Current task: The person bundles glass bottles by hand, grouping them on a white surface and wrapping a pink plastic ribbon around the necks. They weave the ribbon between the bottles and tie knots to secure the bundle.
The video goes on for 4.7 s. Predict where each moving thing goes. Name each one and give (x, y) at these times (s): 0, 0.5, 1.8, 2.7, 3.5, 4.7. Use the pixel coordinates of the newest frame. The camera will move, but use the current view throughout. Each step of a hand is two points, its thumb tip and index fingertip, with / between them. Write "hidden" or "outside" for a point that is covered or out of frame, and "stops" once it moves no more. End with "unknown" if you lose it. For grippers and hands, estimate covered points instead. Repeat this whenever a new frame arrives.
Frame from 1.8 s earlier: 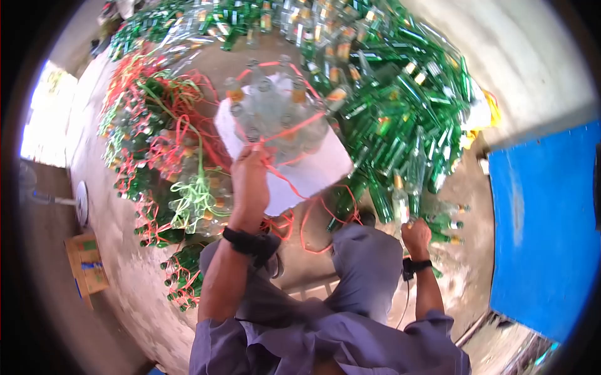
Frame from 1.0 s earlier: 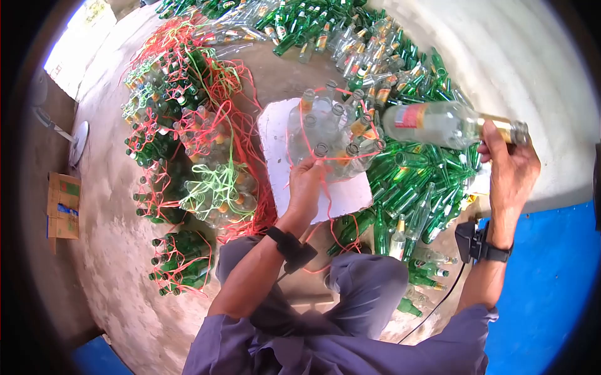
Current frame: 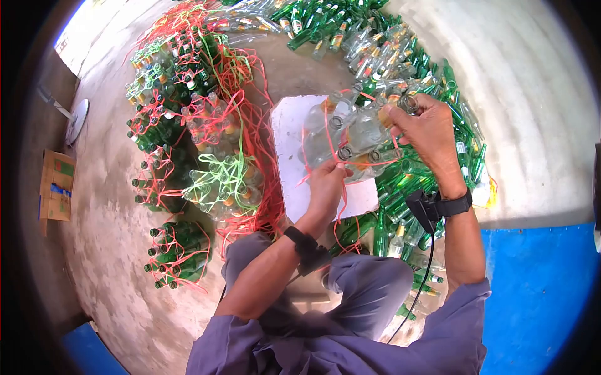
right hand: (389, 110)/(396, 116) (388, 136)/(404, 129) (373, 116)/(395, 112) (381, 115)/(405, 115) (386, 113)/(400, 110) (386, 116)/(410, 117)

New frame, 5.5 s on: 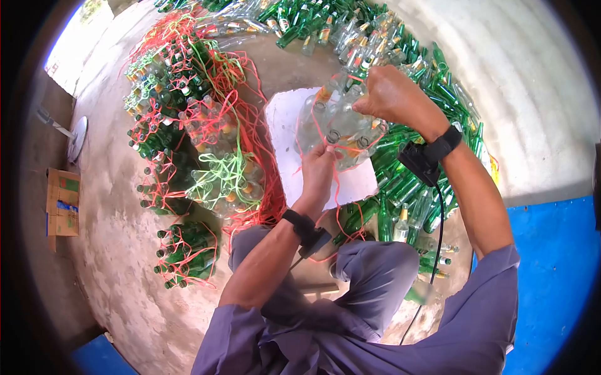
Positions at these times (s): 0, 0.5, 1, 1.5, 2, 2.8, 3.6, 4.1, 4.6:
clear glass bottle with red and gold label: (349, 118) (348, 119) (352, 117) (348, 118) (343, 117) (343, 126) (336, 129) hidden hidden
right hand: (357, 107)/(383, 97) (359, 100)/(382, 96) (363, 100)/(383, 98) (358, 103)/(384, 97) (352, 96)/(373, 91) (347, 121)/(367, 117) (340, 127)/(349, 124) (337, 126)/(351, 122) (345, 121)/(355, 114)

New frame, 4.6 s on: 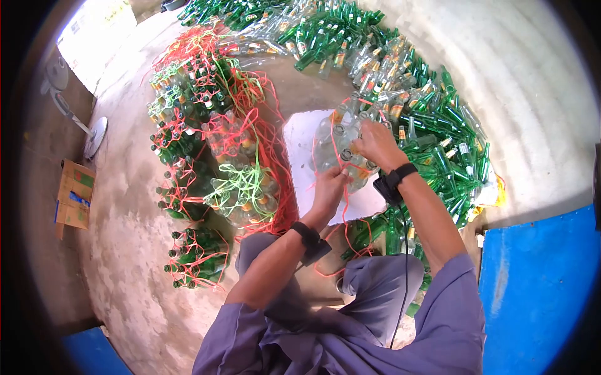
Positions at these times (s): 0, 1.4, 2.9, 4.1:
bundle of clear glass bottles: (347, 143) (365, 142) stops
pink plastic ribbon: (344, 171) (358, 172) (372, 165) (375, 166)
left hand: (345, 171)/(350, 175) (353, 161)/(359, 150) (348, 163)/(353, 154) (369, 165)/(381, 151)
right hand: (355, 140)/(365, 133) (356, 178)/(353, 183) (383, 161)/(384, 168) (370, 167)/(374, 172)

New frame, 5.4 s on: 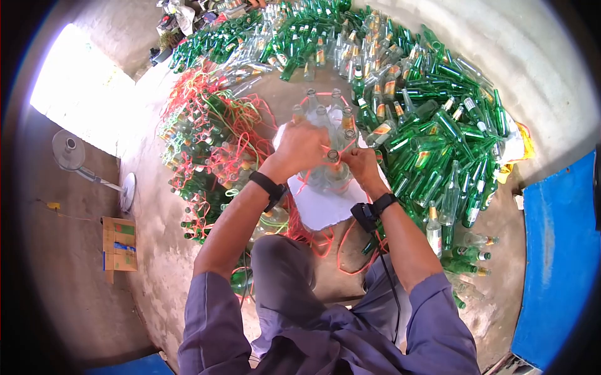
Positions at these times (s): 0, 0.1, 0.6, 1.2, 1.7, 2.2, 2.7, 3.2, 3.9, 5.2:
bundle of clear glass bottles: (325, 141) (324, 140) (325, 140) (327, 140) (326, 141) (328, 141) (327, 143) (325, 142) (323, 141) (321, 129)
pink plastic ribbon: (340, 155) (339, 154) (339, 153) (339, 152) (344, 151) (347, 155) (350, 156) (349, 157) (351, 154) (352, 131)
left hand: (317, 145)/(321, 142) (313, 140)/(317, 139) (313, 126)/(318, 126) (318, 122)/(322, 124) (314, 128)/(321, 127) (341, 162)/(337, 143) (339, 158)/(336, 144) (337, 159)/(335, 143) (336, 160)/(325, 128) (331, 158)/(322, 128)
right hand: (339, 155)/(347, 165) (340, 155)/(346, 165) (343, 154)/(341, 160) (341, 153)/(338, 161) (349, 152)/(349, 158) (347, 154)/(352, 163) (350, 156)/(355, 163) (350, 158)/(358, 164) (354, 155)/(360, 159) (355, 126)/(357, 129)

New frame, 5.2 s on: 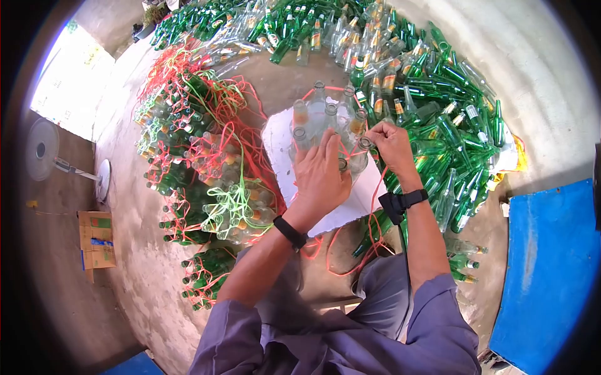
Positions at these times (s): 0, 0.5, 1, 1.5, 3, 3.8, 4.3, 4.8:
bundle of clear glass bottles: (331, 134) (332, 140) (333, 145) (334, 143) (332, 140) (335, 142) stops
left hand: (342, 171)/(336, 137) (341, 167)/(340, 145) (349, 137)/(359, 134) (352, 138)/(362, 130) (317, 134)/(323, 131) (347, 159)/(344, 134) (345, 163)/(344, 137) (365, 202)/(366, 184)
right hand: (368, 133)/(369, 136) (368, 142)/(365, 146) (362, 139)/(362, 144) (360, 137)/(365, 149) (360, 136)/(359, 144) (372, 139)/(376, 149) (379, 139)/(382, 150) (376, 150)/(383, 161)

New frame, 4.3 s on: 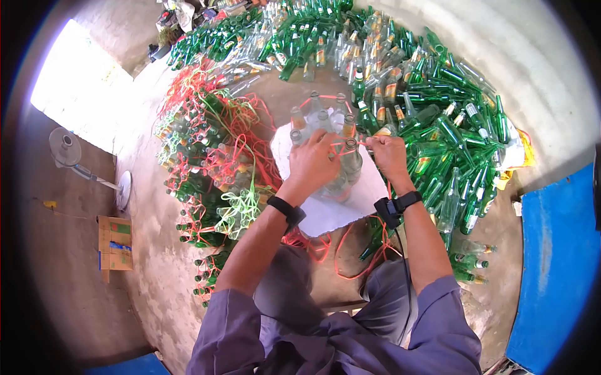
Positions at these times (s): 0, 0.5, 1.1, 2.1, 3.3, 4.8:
pink plastic ribbon: (361, 142) (361, 146) (359, 149) (361, 151) (329, 168) (311, 168)
left hand: (334, 159)/(333, 136) (353, 193)/(353, 176) (352, 188)/(346, 192) (342, 197)/(339, 187) (300, 180)/(302, 176) (296, 174)/(294, 173)
right hand: (367, 138)/(371, 148) (364, 147)/(373, 158) (362, 153)/(367, 161) (366, 155)/(373, 164) (327, 175)/(334, 181) (308, 177)/(315, 184)

